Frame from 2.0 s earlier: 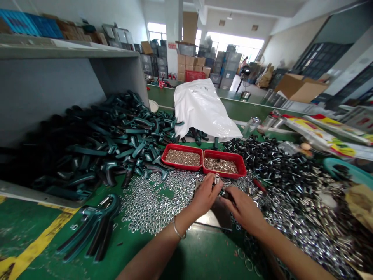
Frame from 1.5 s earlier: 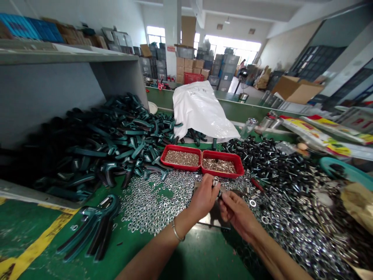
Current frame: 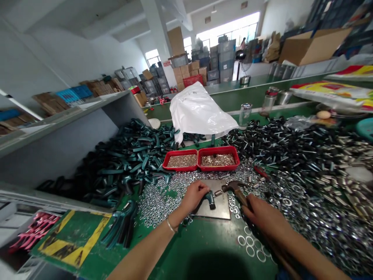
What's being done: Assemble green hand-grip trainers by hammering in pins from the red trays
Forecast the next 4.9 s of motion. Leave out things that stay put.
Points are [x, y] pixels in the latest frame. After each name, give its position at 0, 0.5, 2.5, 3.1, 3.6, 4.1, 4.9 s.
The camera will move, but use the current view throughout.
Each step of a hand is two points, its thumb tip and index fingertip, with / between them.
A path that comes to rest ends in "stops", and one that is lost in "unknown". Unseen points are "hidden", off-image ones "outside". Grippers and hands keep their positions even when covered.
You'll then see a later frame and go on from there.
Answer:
claw hammer with wooden handle: [254, 215] [251, 201] [261, 207] stops
green T-shaped grip handle: [209, 198] [209, 199] [234, 200] [220, 205] [219, 209] [222, 221] [210, 205]
green hooked lever handle: hidden hidden hidden [205, 204] [209, 189] [218, 211] [201, 196]
right hand: [244, 205]/[248, 207] [243, 197]/[247, 208] [236, 182]/[232, 185] [220, 183]/[223, 188] [219, 188]/[220, 193] [216, 211]/[212, 211] [217, 159]/[218, 160]

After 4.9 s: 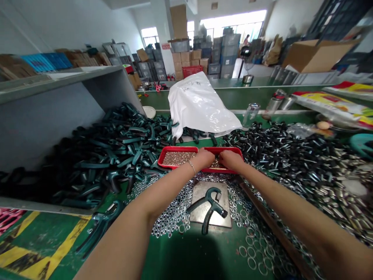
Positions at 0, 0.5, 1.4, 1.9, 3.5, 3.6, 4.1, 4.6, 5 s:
claw hammer with wooden handle: [267, 219] [267, 219] [267, 219] [267, 213] [274, 239] [276, 243] [261, 232] stops
green T-shaped grip handle: [212, 210] [212, 210] [212, 210] [211, 211] [208, 220] [209, 212] [210, 215] [207, 211] [207, 211]
green hooked lever handle: [202, 200] [202, 200] [202, 200] [210, 194] [213, 211] [219, 211] [223, 210] [220, 207] [220, 207]
left hand: [209, 161]/[209, 163] [211, 160]/[212, 161] [199, 189]/[197, 189] [213, 196]/[210, 199] [214, 203]/[204, 183] [212, 201]/[204, 183] [213, 208]/[212, 190] unknown
right hand: [220, 161]/[221, 162] [227, 168]/[222, 168] [221, 189]/[220, 192] [253, 200]/[258, 201] [257, 212]/[253, 216] [263, 208]/[258, 208] [265, 181]/[271, 184] [186, 159]/[189, 161] [184, 159]/[186, 157]

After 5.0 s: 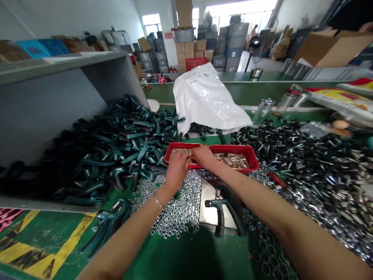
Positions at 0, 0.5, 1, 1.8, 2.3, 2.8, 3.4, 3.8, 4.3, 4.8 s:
claw hammer with wooden handle: [288, 243] [288, 243] [288, 243] [288, 243] [288, 243] [285, 237] [282, 232] [258, 227] [272, 229] [272, 228]
green T-shaped grip handle: [219, 212] [221, 216] [223, 220] [219, 213] [218, 212] [215, 212] [217, 212] [217, 212] [219, 212] [220, 211]
green hooked lever handle: [233, 208] [235, 210] [237, 213] [232, 219] [230, 214] [228, 213] [231, 216] [231, 216] [235, 212] [238, 212]
left hand: [190, 160]/[192, 160] [223, 201]/[221, 202] [225, 204]/[221, 205] [196, 166]/[200, 167] [186, 154]/[188, 156] [185, 154]/[185, 155] [186, 149]/[186, 151] [201, 165]/[202, 164] [221, 182]/[222, 186] [224, 183]/[224, 188]
right hand: [193, 156]/[194, 154] [194, 153]/[194, 152] [236, 196]/[236, 196] [225, 204]/[223, 205] [225, 203]/[224, 205] [236, 204]/[233, 201] [274, 228]/[274, 234] [250, 219]/[254, 235] [265, 219]/[259, 232] [270, 219]/[261, 227]

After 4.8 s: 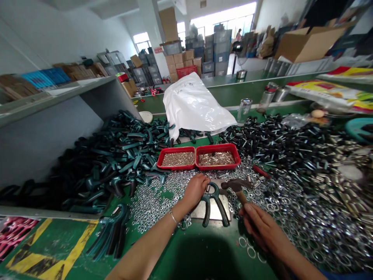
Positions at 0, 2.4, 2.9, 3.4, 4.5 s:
claw hammer with wooden handle: [251, 214] [257, 228] [258, 231] stops
green T-shaped grip handle: [207, 205] [109, 231] hidden hidden [98, 231]
green hooked lever handle: [220, 204] [115, 230] hidden hidden [114, 233]
green T-shaped grip handle: hidden hidden hidden [168, 195] [208, 196]
left hand: [209, 180]/[210, 185] [119, 194]/[119, 196] unknown
right hand: [245, 205]/[241, 214] [250, 237]/[249, 231] [319, 197]/[314, 199] [326, 191]/[324, 190] [229, 190]/[227, 186]

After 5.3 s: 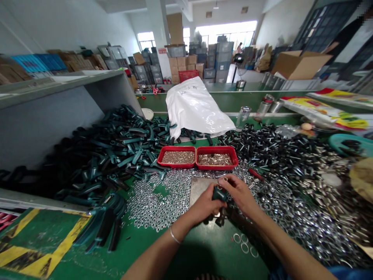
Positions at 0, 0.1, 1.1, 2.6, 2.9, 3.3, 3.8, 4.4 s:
green T-shaped grip handle: [219, 194] [220, 195] [212, 188] [211, 194] [211, 195] [210, 187] [209, 190] [210, 192]
left hand: [225, 201]/[221, 188] [229, 203]/[227, 194] [211, 175]/[212, 176] [209, 174]/[209, 179] [211, 178]/[213, 183] [210, 179]/[211, 180] [210, 181]/[211, 182] [207, 183]/[209, 184]
right hand: [221, 181]/[219, 182] [221, 178]/[220, 182] [216, 181]/[215, 181] [240, 187]/[237, 182] [227, 193]/[224, 188] [219, 186]/[219, 196] [215, 193]/[215, 203] [213, 197]/[216, 202]

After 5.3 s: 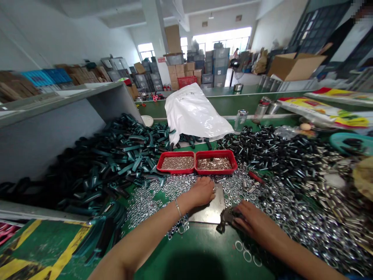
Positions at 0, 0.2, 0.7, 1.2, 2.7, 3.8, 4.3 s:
claw hammer with wooden handle: [249, 233] [252, 232] [263, 215] [256, 211] [258, 207] stops
green T-shaped grip handle: [203, 193] [202, 192] [202, 192] [205, 194] [204, 194] [218, 208] [217, 207]
left hand: [215, 193]/[214, 190] [213, 167]/[213, 167] [209, 158]/[209, 160] [205, 185]/[205, 188] [183, 145]/[184, 147] [208, 186]/[213, 193] [211, 188]/[214, 193]
right hand: [237, 219]/[234, 215] [252, 234]/[248, 230] [250, 205]/[256, 210] [245, 201]/[247, 209] [214, 192]/[213, 192] [221, 189]/[225, 196] [220, 191]/[224, 198]

